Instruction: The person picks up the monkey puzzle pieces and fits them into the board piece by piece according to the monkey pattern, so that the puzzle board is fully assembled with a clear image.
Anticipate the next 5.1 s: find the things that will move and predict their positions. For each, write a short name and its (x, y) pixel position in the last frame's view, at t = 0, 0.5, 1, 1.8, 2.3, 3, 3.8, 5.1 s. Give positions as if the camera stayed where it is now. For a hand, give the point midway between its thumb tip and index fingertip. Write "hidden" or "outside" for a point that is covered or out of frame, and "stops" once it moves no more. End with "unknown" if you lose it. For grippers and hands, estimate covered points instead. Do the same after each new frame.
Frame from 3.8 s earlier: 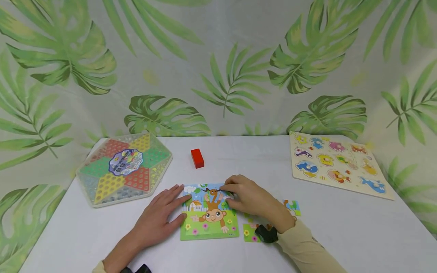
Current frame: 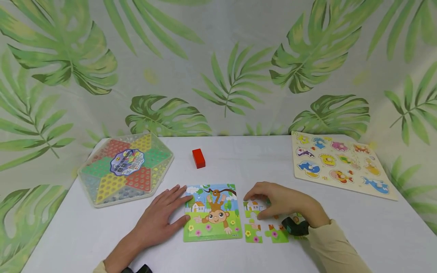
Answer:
puzzle piece with house and fence: (253, 208) (253, 208) (253, 208) (251, 206) (251, 205) (251, 205) (247, 205) (222, 206)
right hand: (254, 208) (252, 209) (252, 209) (252, 206) (251, 205) (253, 206) (250, 204) (225, 205)

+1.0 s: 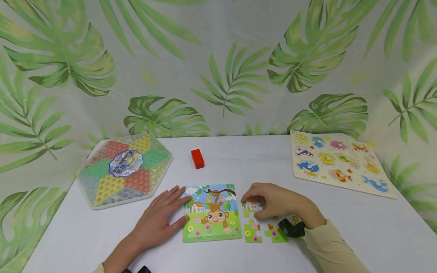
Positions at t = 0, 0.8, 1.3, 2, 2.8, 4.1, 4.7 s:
puzzle piece with house and fence: (252, 208) (251, 206) (250, 205) (250, 205) (246, 205) (221, 206) (206, 210)
right hand: (251, 209) (251, 206) (250, 205) (252, 206) (249, 204) (224, 206) (210, 211)

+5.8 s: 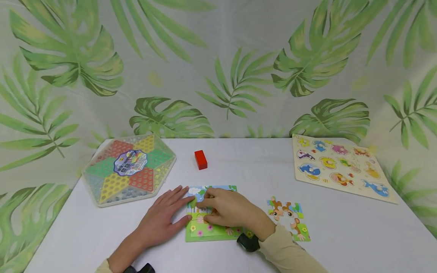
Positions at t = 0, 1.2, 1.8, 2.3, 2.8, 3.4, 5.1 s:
right hand: (204, 211) (203, 212) (205, 211) (207, 209) (213, 204) (222, 203) (265, 202)

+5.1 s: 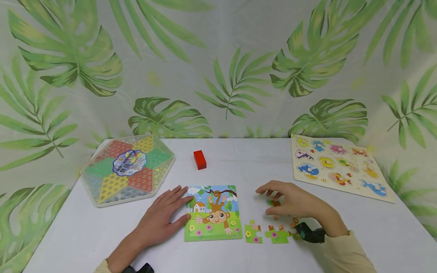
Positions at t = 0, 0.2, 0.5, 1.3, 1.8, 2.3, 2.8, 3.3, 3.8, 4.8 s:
puzzle piece with monkey body and eye: (274, 208) (274, 208) (274, 208) (276, 208) (276, 207) (274, 206) (271, 203) (264, 201) (252, 198) (229, 203)
right hand: (264, 202) (266, 200) (270, 200) (273, 205) (273, 206) (273, 204) (272, 202) (265, 198) (254, 193) (231, 198)

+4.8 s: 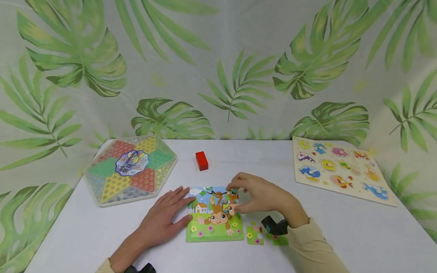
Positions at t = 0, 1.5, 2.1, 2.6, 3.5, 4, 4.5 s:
puzzle piece with monkey body and eye: (231, 204) (216, 210) stops
right hand: (233, 199) (218, 208) stops

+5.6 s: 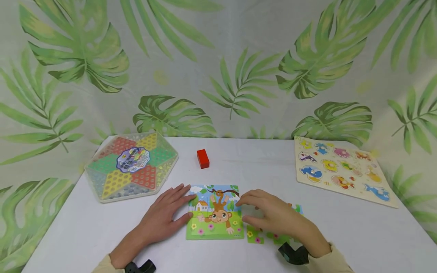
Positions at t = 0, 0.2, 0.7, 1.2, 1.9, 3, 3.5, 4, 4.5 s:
puzzle piece with monkey ear and tree: (296, 209) (296, 209) (296, 209) (296, 209) (293, 210) (290, 207) (290, 207) (290, 205) (288, 204)
right hand: (242, 211) (246, 210) (263, 205) (276, 203) (286, 205) (287, 207) (287, 208) (286, 207) (285, 205)

